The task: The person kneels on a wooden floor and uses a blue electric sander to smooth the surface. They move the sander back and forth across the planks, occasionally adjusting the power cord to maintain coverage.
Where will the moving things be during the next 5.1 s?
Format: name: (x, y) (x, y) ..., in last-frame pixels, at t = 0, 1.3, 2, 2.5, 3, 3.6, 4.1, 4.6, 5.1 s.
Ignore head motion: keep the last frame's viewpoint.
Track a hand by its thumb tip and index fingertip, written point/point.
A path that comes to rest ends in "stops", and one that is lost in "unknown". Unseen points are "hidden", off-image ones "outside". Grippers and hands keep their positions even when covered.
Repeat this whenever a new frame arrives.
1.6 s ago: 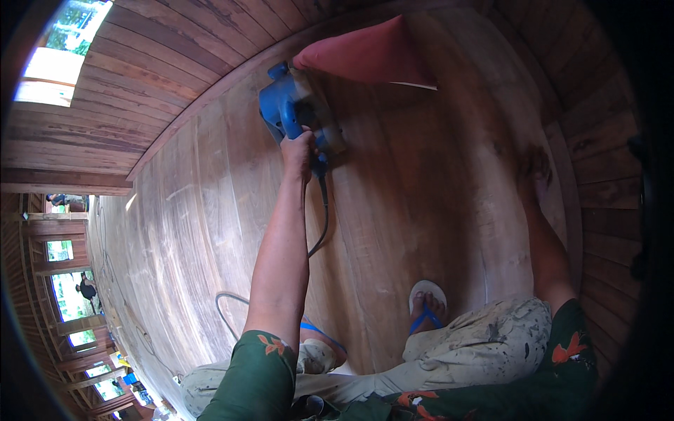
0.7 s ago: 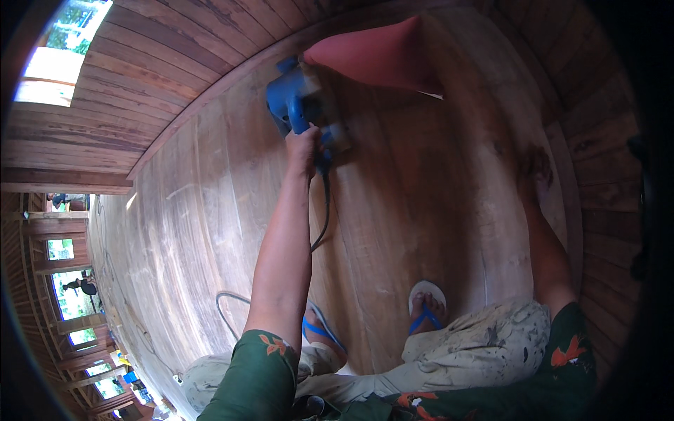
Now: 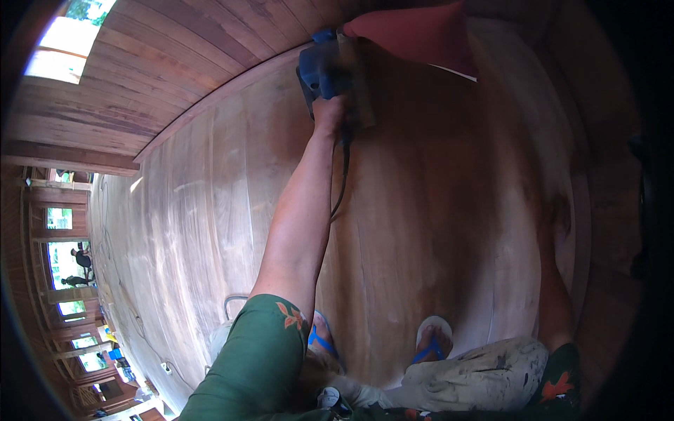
blue electric belt sander with red dust bag: (325, 74) (248, 104) (223, 119) (207, 136) (212, 145) (230, 129) (277, 112) (307, 121) (302, 149)
left hand: (344, 98)/(345, 99) (261, 121)/(258, 124) (231, 131)/(229, 135) (216, 146)/(215, 148) (224, 156)/(223, 157) (246, 147)/(244, 147) (301, 145)/(297, 144) (329, 164)/(325, 162) (326, 198)/(322, 193)
right hand: (553, 203)/(561, 195) (559, 212)/(567, 198) (552, 245)/(563, 230) (548, 245)/(561, 226) (544, 242)/(557, 219) (533, 244)/(550, 216) (527, 243)/(546, 215) (526, 240)/(544, 212) (499, 239)/(516, 211)

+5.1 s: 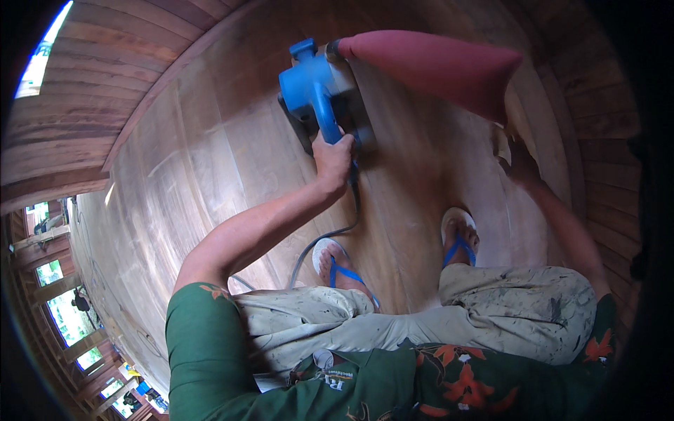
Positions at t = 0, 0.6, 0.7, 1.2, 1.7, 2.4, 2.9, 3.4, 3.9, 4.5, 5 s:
blue electric belt sander with red dust bag: (316, 93) (351, 133) (356, 134) (351, 93) (321, 53) (301, 47) (297, 62) (328, 67) (311, 27) (329, 31) (333, 45)
left hand: (350, 137)/(344, 134) (393, 187)/(381, 180) (396, 195)/(385, 186) (388, 146)/(378, 138) (365, 92)/(353, 84) (355, 71)/(341, 66) (232, 108)/(219, 110) (222, 135)/(205, 149) (222, 132)/(201, 149) unknown
right hand: (501, 158)/(511, 133) (501, 157)/(507, 135) (501, 157)/(507, 136) (501, 160)/(507, 139) (468, 151)/(464, 124) (312, 71)/(320, 67) (312, 83)/(324, 87) (342, 94)/(348, 96) (327, 45)/(333, 49) (340, 47)/(348, 51) (346, 59)/(352, 63)

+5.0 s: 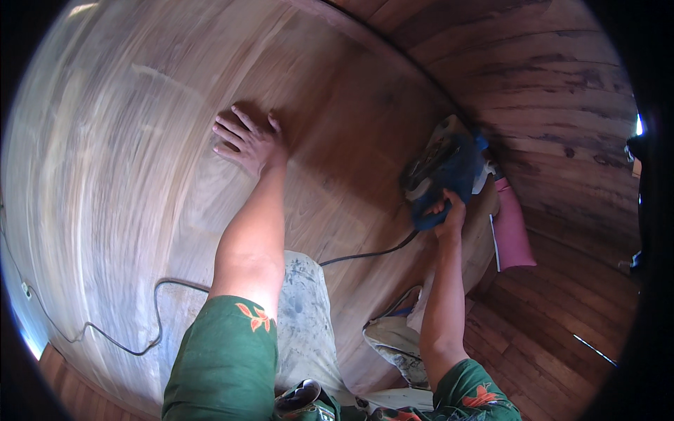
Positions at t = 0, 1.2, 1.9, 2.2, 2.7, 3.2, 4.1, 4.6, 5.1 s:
blue electric belt sander with red dust bag: (449, 168) (398, 223) (416, 184) (424, 184) (409, 230) (427, 210) (413, 216) (412, 219) (431, 158)
right hand: (446, 189)/(446, 195) (393, 242)/(393, 247) (414, 197)/(413, 204) (418, 200)/(418, 204) (393, 256)/(396, 256) (417, 227)/(417, 227) (403, 237)/(405, 238) (405, 237)/(405, 238) (430, 168)/(430, 176)

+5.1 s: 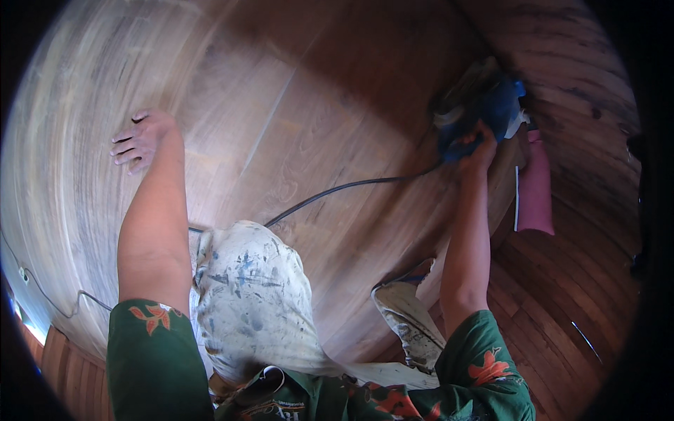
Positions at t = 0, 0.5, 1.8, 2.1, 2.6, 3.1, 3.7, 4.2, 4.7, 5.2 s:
blue electric belt sander with red dust bag: (482, 107) (477, 116) (468, 96) (456, 128) (427, 167) (410, 126) (445, 166) (488, 138) (520, 154) (507, 156)
black power cord: (337, 188) (337, 188) (337, 188) (337, 188) (337, 188) (337, 188) (337, 188) (179, 235) (359, 236) (422, 245)
right hand: (481, 120)/(479, 130) (471, 133)/(469, 139) (468, 115)/(466, 120) (449, 156)/(449, 159) (414, 206)/(417, 206) (392, 173)/(395, 177) (431, 188)/(426, 190) (486, 145)/(479, 139) (501, 156)/(491, 166) (480, 167)/(475, 178)

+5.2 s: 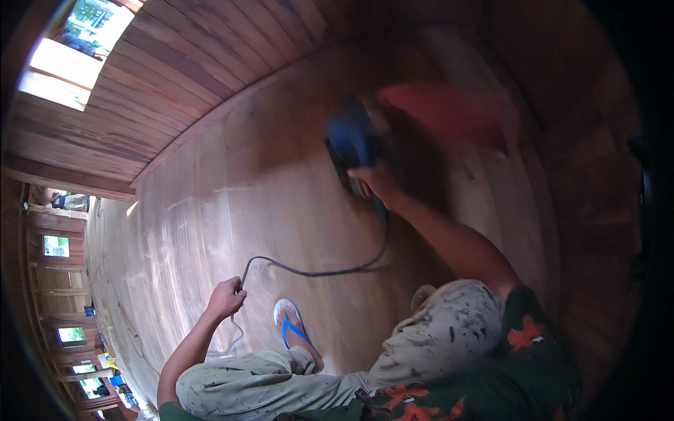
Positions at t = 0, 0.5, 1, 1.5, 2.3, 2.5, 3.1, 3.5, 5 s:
blue electric belt sander with red dust bag: (356, 137) (337, 100) (360, 112) (366, 163) (334, 121) (332, 139) (324, 159) (314, 113) (329, 114)
black power cord: (300, 273) (303, 310) (301, 320) (294, 293) (316, 302) (303, 290) (289, 291) (298, 279) (278, 301)
left hand: (244, 290)/(240, 292) (274, 361)/(275, 365) (301, 352)/(301, 353) (282, 350)/(285, 347) (275, 380)/(279, 376) (270, 370)/(273, 367) (278, 364)/(278, 361) (275, 368)/(277, 365) (283, 355)/(286, 365)
right hand: (351, 173)/(364, 181) (335, 110)/(343, 116) (359, 135)/(365, 139) (371, 189)/(377, 196) (333, 133)/(340, 139) (336, 160)/(344, 168) (327, 185)/(337, 193) (312, 122)/(321, 129) (324, 114)/(329, 117)

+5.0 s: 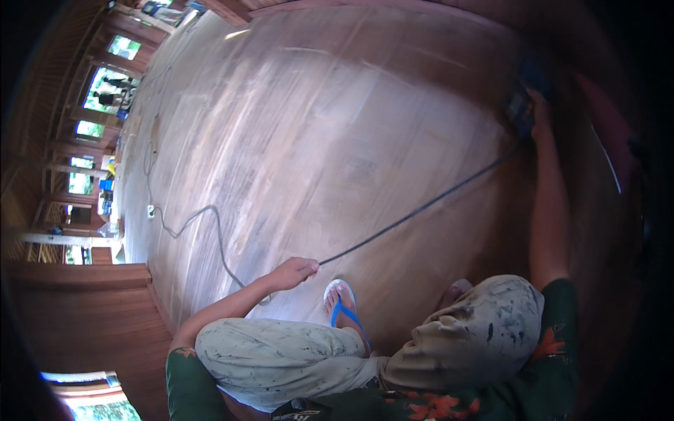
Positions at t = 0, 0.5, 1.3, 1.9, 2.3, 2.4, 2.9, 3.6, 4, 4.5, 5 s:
blue electric belt sander with red dust bag: (530, 93) (518, 159) (501, 83) (489, 157) (484, 76) (485, 65) (491, 123) (509, 79) (520, 79) (519, 165) (539, 83)
black power cord: (405, 218) (370, 263) (386, 218) (355, 262) (387, 223) (388, 208) (371, 248) (393, 198) (400, 206) (363, 224) (415, 194)
left hand: (318, 267)/(309, 278) (292, 287)/(284, 289) (322, 272)/(311, 285) (283, 289)/(279, 290) (299, 287)/(298, 291) (306, 283)/(304, 291) (287, 284)/(286, 284) (300, 269)/(299, 273) (305, 267)/(305, 271) (290, 258)/(288, 260) (316, 257)/(321, 262)
right hand: (527, 89)/(528, 95) (501, 188)/(503, 202) (495, 89)/(497, 98) (468, 195)/(473, 204) (476, 89)/(479, 101) (477, 74)/(480, 86) (472, 158)/(473, 162) (496, 87)/(500, 100) (506, 86)/(509, 99) (491, 199)/(494, 212) (531, 84)/(533, 96)

